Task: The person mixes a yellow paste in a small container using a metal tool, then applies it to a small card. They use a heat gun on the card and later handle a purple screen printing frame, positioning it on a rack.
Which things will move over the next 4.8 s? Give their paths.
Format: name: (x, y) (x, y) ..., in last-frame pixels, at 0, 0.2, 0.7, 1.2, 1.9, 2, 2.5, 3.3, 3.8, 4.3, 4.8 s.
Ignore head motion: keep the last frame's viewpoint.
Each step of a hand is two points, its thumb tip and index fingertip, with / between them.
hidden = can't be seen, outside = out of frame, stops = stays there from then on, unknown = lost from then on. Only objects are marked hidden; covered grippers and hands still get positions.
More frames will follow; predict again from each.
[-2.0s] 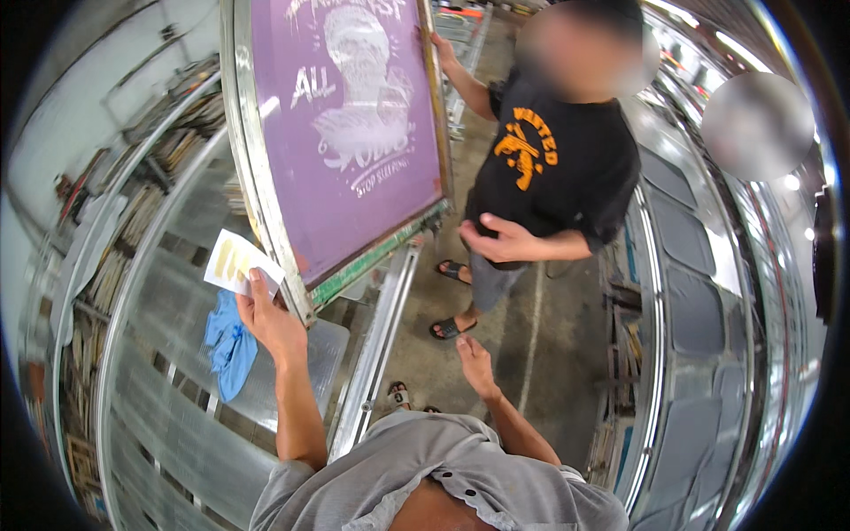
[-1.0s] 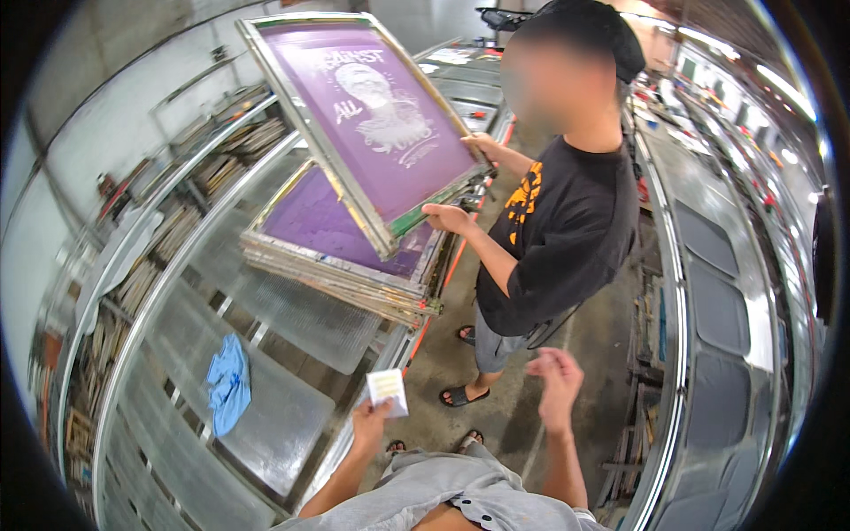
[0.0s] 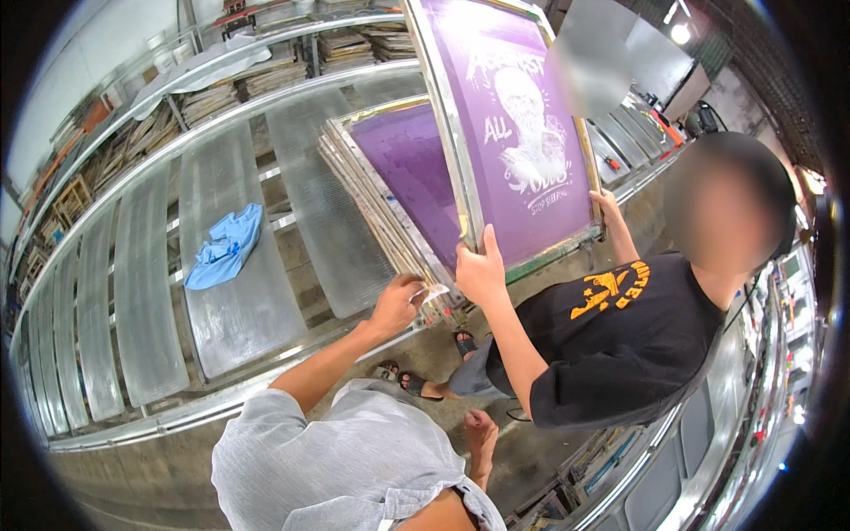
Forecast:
small white card with yellow smears: (430, 291) (408, 248) (343, 170) (438, 391) (446, 411) (440, 423) (433, 431) (542, 493) (619, 462) (654, 395) (691, 342)
left hand: (420, 295)/(419, 295) (406, 257)/(408, 252) (359, 179)/(366, 179) (424, 384)/(434, 383) (434, 406)/(442, 404) (433, 414)/(437, 413) (428, 422)/(428, 420) (538, 497)/(540, 495) (619, 464)/(617, 463) (653, 403)/(650, 401) (689, 351)/(686, 348)
right hand: (468, 415)/(471, 410) (455, 402)/(459, 397) (426, 393)/(432, 387) (441, 411)/(445, 408) (467, 482)/(463, 483) (465, 486)/(461, 488) (443, 478)/(438, 477) (450, 518)/(446, 516) (528, 495)/(519, 495) (663, 394)/(658, 395) (693, 352)/(699, 339)

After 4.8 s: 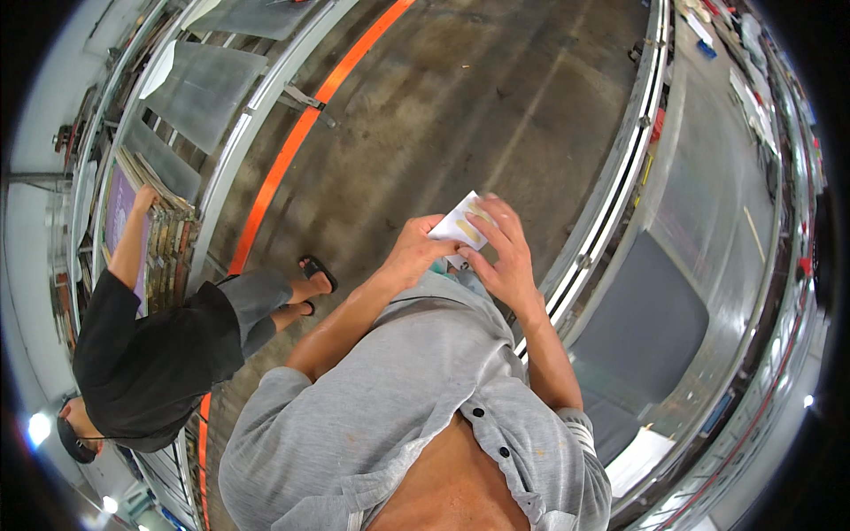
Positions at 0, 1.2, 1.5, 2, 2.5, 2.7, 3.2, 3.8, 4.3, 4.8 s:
small white card with yellow smears: (461, 223) (612, 5) outside outside outside outside (679, 5) outside stops
left hand: (463, 244)/(467, 231) outside/(608, 1) outside outside outside outside (680, 2)/(678, 3) outside outside outside
right hand: (471, 248)/(475, 216) (621, 2)/(614, 4) outside outside outside outside (685, 9)/(685, 11) outside stops

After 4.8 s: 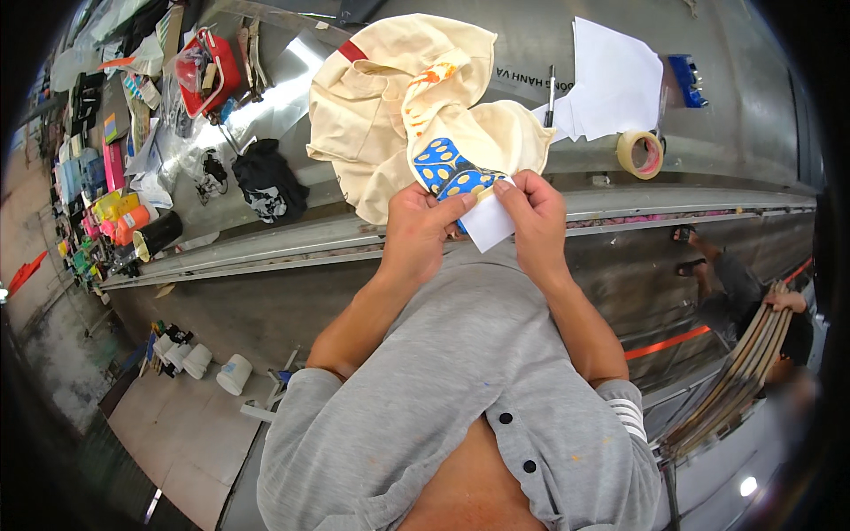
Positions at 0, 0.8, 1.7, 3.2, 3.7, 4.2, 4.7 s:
small white card with yellow smears: (487, 219) (532, 205) (474, 212) (416, 217) (437, 223) (441, 207) (437, 214)
cream printed T-shirt: (417, 117) (433, 93) (399, 127) (387, 138) (357, 108) (376, 88) (376, 93)
left hand: (473, 199)/(467, 179) (497, 201)/(495, 175) (445, 180)/(457, 176) (413, 200)/(421, 167) (440, 176)/(445, 149) (450, 161)/(456, 130) (436, 175)/(449, 135)
right hand: (501, 183)/(503, 199) (530, 165)/(541, 181) (483, 181)/(486, 196) (442, 204)/(451, 216) (481, 204)/(478, 223) (482, 186)/(482, 206) (475, 192)/(478, 211)

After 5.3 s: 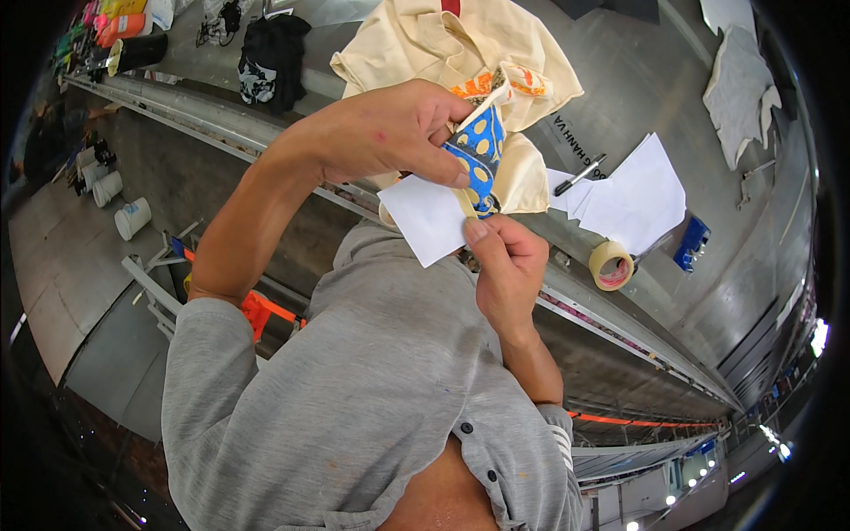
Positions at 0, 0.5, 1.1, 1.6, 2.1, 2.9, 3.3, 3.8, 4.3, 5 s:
small white card with yellow smears: (426, 218) (437, 213) (465, 241) (545, 288) (533, 251) (529, 268) (505, 275) (468, 257) (455, 251) (446, 250)
cream printed T-shirt: (465, 77) (457, 93) (434, 108) (454, 138) (464, 142) (447, 191) (450, 191) (449, 184) (451, 174) (450, 175)
left hand: (467, 184)/(489, 162) (459, 176)/(471, 162) (435, 206)/(443, 171) (488, 295)/(505, 273) (440, 228)/(417, 218) (387, 277)/(397, 246) (377, 269)/(393, 234) (423, 272)/(407, 232) (414, 274)/(401, 228) (413, 277)/(401, 231)
right hand: (473, 224)/(462, 239) (481, 206)/(472, 226) (492, 242)/(493, 239) (569, 289)/(576, 288) (557, 251)/(562, 250) (548, 262)/(552, 259) (512, 256)/(507, 234) (464, 250)/(457, 227) (449, 245)/(446, 213) (440, 241)/(440, 212)

